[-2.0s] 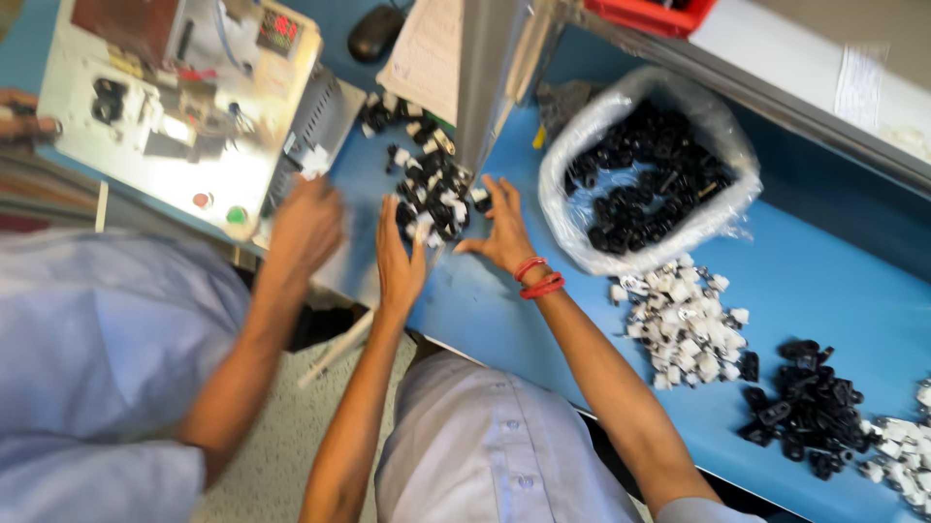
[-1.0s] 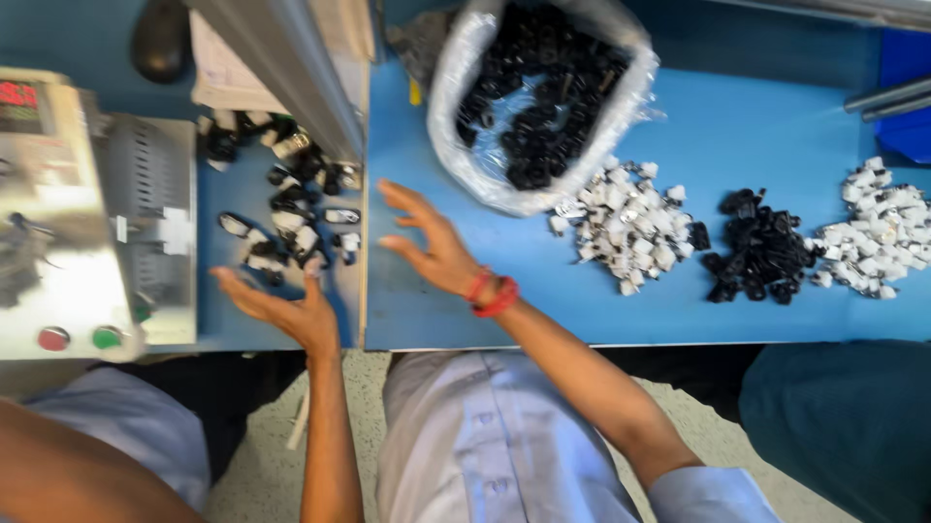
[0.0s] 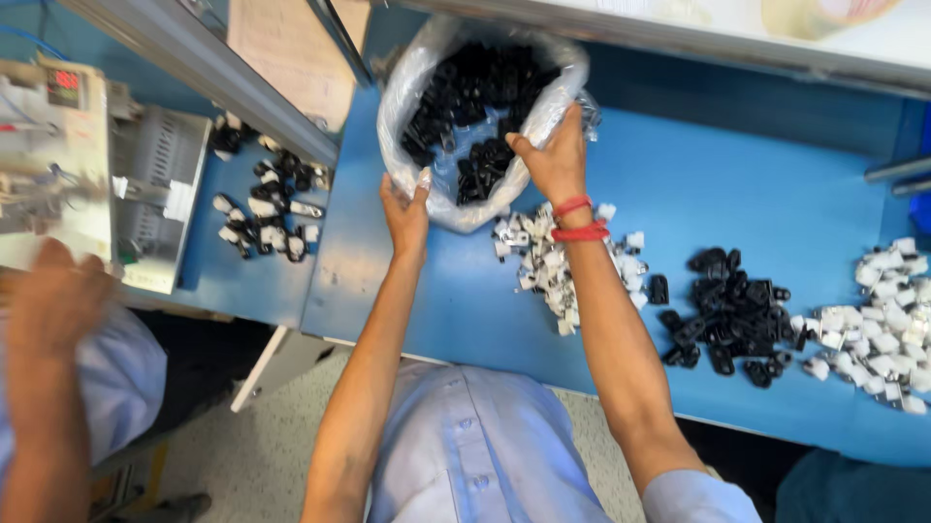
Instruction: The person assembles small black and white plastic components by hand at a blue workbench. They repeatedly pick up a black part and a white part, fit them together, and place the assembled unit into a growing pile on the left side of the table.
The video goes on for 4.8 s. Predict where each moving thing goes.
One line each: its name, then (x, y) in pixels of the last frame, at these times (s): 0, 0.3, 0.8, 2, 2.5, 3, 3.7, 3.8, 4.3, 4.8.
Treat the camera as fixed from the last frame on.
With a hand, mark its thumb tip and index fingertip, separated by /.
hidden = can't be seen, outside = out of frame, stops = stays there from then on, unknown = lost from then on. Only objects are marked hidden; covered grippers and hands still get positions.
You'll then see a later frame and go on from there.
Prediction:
clear plastic bag: (480, 119) (464, 102) (491, 127) (476, 116) (467, 91) (454, 109) (438, 157) (447, 161) (440, 165) (439, 159)
large batch of black plastic parts: (477, 110) (462, 91) (490, 114) (471, 115) (458, 80) (433, 106) (419, 130) (429, 138) (429, 153) (406, 152)
left hand: (427, 180)/(395, 170) (400, 142)/(399, 137) (397, 126)/(363, 106) (345, 84)/(361, 104) (377, 77)/(386, 59) (368, 37)/(394, 47) (333, 108)/(349, 100) (351, 110)/(360, 99) (350, 122)/(338, 73) (336, 145)/(317, 100)
right hand: (511, 133)/(577, 96) (537, 109)/(553, 85) (567, 113)/(605, 121) (604, 88)/(580, 101) (505, 57)/(507, 31) (452, 187)/(443, 170) (494, 146)/(501, 134) (505, 131)/(523, 109) (480, 125)/(481, 121) (462, 117)/(469, 121)

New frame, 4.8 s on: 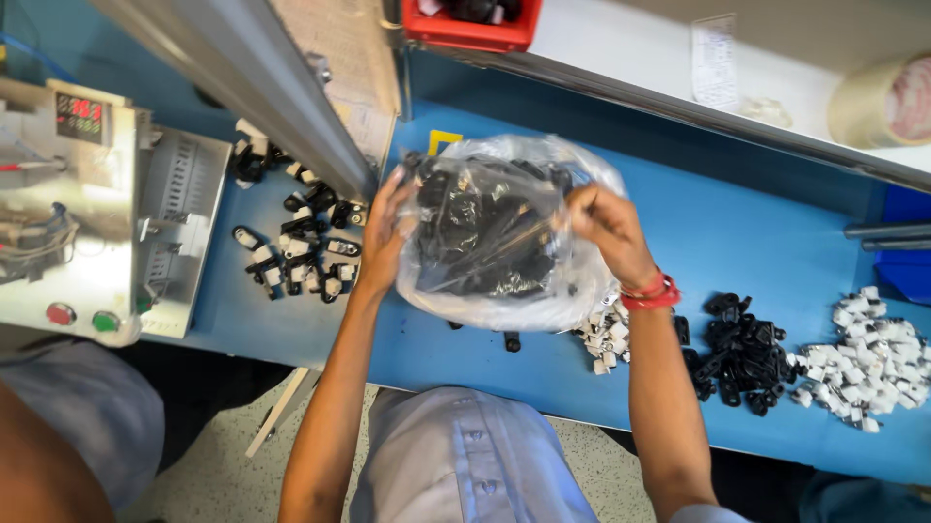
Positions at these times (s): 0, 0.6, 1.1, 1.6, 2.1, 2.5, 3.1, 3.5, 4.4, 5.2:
clear plastic bag: (506, 232) (522, 236) (524, 236) (533, 241) (558, 261) (520, 387) (427, 383) (406, 491) outside hidden
large batch of black plastic parts: (487, 232) (465, 292) stops
left hand: (418, 224)/(396, 175) (448, 188)/(444, 179) (438, 170)/(438, 159) (451, 191)/(449, 182) (405, 198)/(404, 169) (539, 421)/(536, 345) (455, 392)/(469, 366) (384, 469)/(400, 440) outside/(415, 520) (403, 366)/(401, 349)
right hand: (573, 221)/(575, 222) (567, 321)/(574, 308) (572, 313)/(580, 304) (601, 288)/(611, 282) (640, 284)/(649, 279) (536, 338)/(509, 325) outside/(535, 515) outside/(497, 496) outside outside

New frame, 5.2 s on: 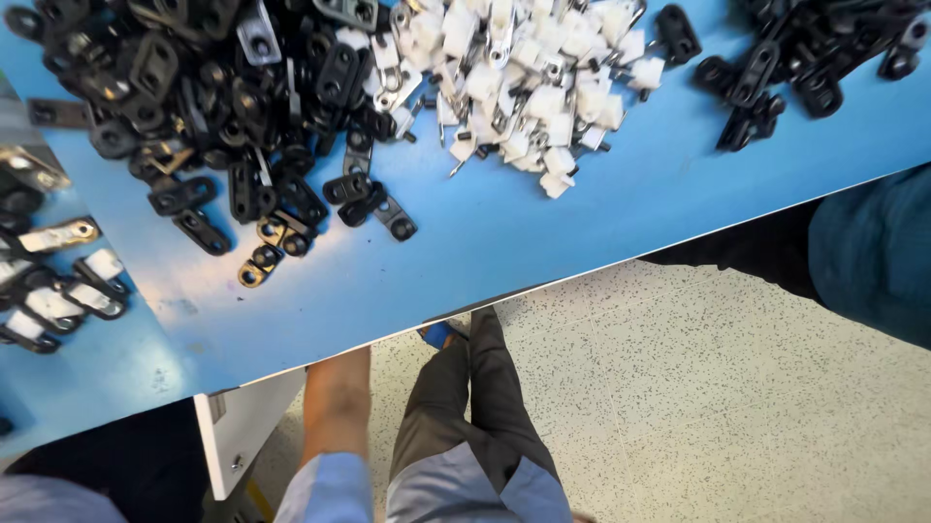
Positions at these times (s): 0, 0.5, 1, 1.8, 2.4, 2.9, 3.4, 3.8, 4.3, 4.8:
black oblong plastic part: hidden hidden hidden (235, 240) (464, 232) (439, 242) (387, 337) (307, 469) (386, 381) (394, 411)
white plastic part with metal tab: hidden hidden hidden hidden hidden hidden (344, 379) (333, 460) (410, 403) (424, 404)
left hand: (374, 232)/(363, 214) (417, 373)/(429, 355) (140, 136)/(86, 116) (241, 258)/(206, 232) (456, 252)/(437, 216) (416, 259)/(408, 214) (357, 347)/(352, 293) (317, 409)/(339, 398) (382, 391)/(376, 346) (349, 395)/(375, 370)
right hand: (569, 472)/(567, 467) (545, 323)/(543, 305) (365, 247)/(367, 201) (487, 14)/(465, 1) (528, 1)/outside (506, 12)/(462, 21) (351, 390)/(313, 355) (333, 490)/(227, 512) (399, 438)/(370, 405) (390, 453)/(393, 437)

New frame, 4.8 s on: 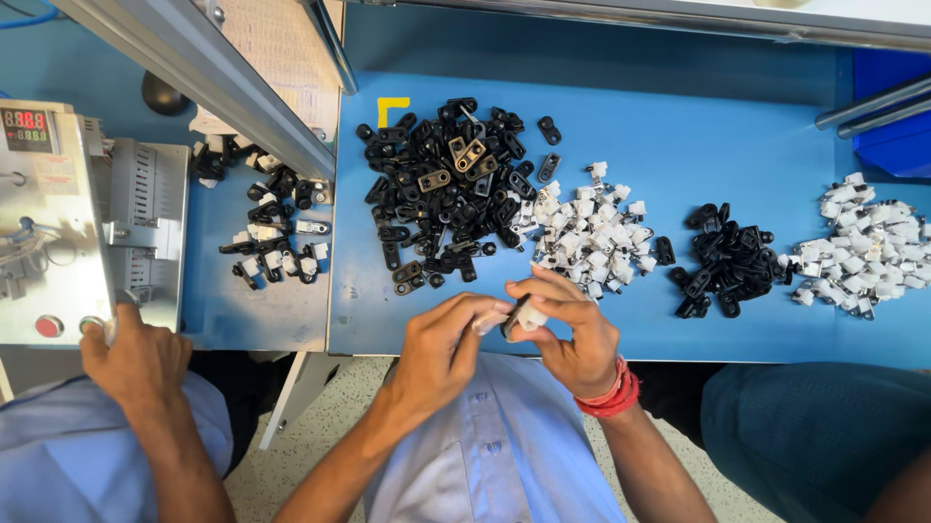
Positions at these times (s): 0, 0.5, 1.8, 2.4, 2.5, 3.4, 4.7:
black oblong plastic part: (514, 317) (474, 311) (547, 326) (497, 313) (492, 310) hidden hidden
white plastic part with metal tab: (531, 315) (496, 320) (552, 351) (501, 339) (499, 335) hidden hidden
left hand: (475, 318)/(494, 309) (439, 306)/(462, 314) (522, 341)/(529, 327) (481, 321)/(487, 308) (466, 317)/(478, 300) (408, 268)/(414, 247) (456, 318)/(463, 295)
right hand: (516, 326)/(538, 301) (463, 320)/(492, 304) (535, 374)/(559, 334) (475, 359)/(504, 317) (470, 350)/(500, 310) (567, 264)/(586, 248) (494, 326)/(484, 302)

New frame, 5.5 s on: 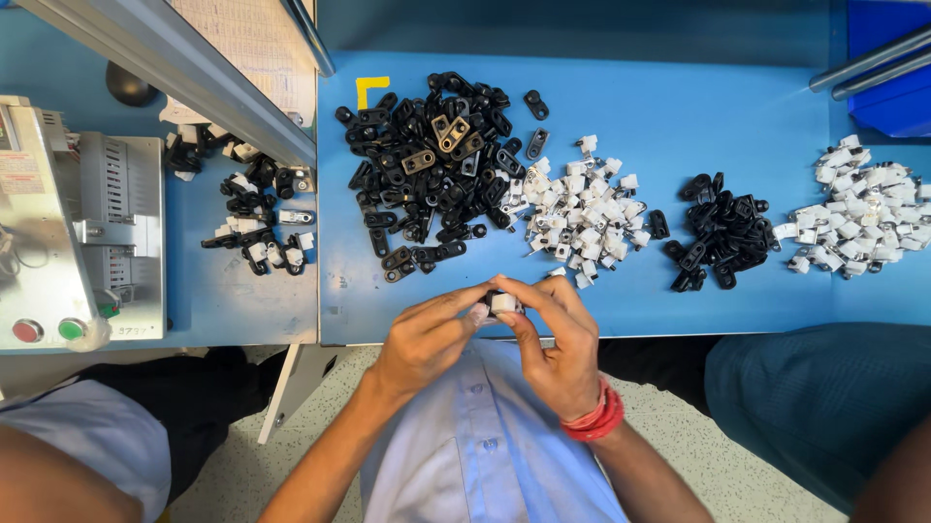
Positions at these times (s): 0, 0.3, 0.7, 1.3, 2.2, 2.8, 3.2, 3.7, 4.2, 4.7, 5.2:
black oblong plastic part: (490, 304) (496, 308) (483, 309) (492, 294) (477, 300) (480, 281) (230, 211) hidden hidden hidden hidden
white plastic part with metal tab: (503, 304) (509, 315) (495, 315) (517, 299) (483, 326) (495, 295) (238, 200) hidden hidden hidden hidden
black oblong plastic part: hidden hidden hidden hidden hidden hidden hidden hidden (438, 264) (478, 260) (479, 272)
white plastic part with metal tab: hidden hidden hidden hidden hidden hidden hidden (504, 278) (498, 268) (495, 258) (492, 266)
left hand: (474, 324)/(469, 316) (476, 311)/(489, 286) (477, 301)/(484, 306) (459, 298)/(470, 292) (467, 307)/(471, 291) (459, 299)/(469, 270) (247, 231)/(214, 212) (442, 267)/(427, 242) (450, 250)/(445, 236) (480, 238)/(474, 227) (504, 254)/(494, 246)
right hand: (509, 317)/(505, 283) (496, 329)/(519, 297) (477, 330)/(508, 305) (502, 297)/(518, 285) (462, 351)/(485, 311) (480, 304)/(493, 277) (519, 283)/(530, 255) (494, 292)/(507, 265) (500, 251)/(503, 236) (498, 262)/(496, 242) (508, 286)/(501, 274)

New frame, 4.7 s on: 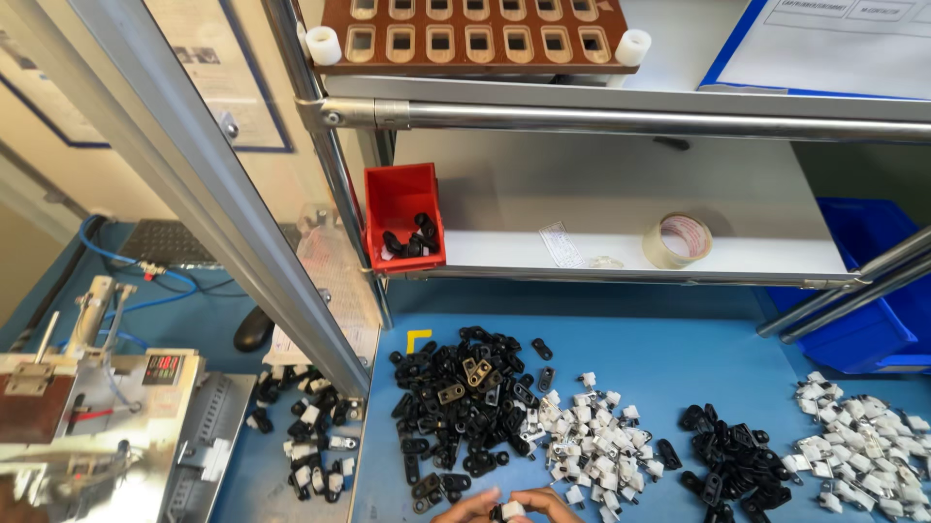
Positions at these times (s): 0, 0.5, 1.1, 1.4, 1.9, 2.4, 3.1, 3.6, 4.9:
black oblong plastic part: (498, 513) (496, 520) outside (476, 514) (488, 515) outside outside outside hidden
white plastic part with metal tab: (514, 510) (508, 513) (499, 518) outside (497, 522) outside outside outside hidden
left hand: (499, 488)/(493, 476) (520, 503)/(511, 495) outside/(473, 510) outside (476, 520)/(480, 522) outside outside outside (339, 455)/(324, 433)
right hand: (516, 514)/(514, 492) outside outside/(502, 495) outside/(484, 518) outside/(502, 502) outside/(536, 510) outside outside (571, 457)/(588, 444)

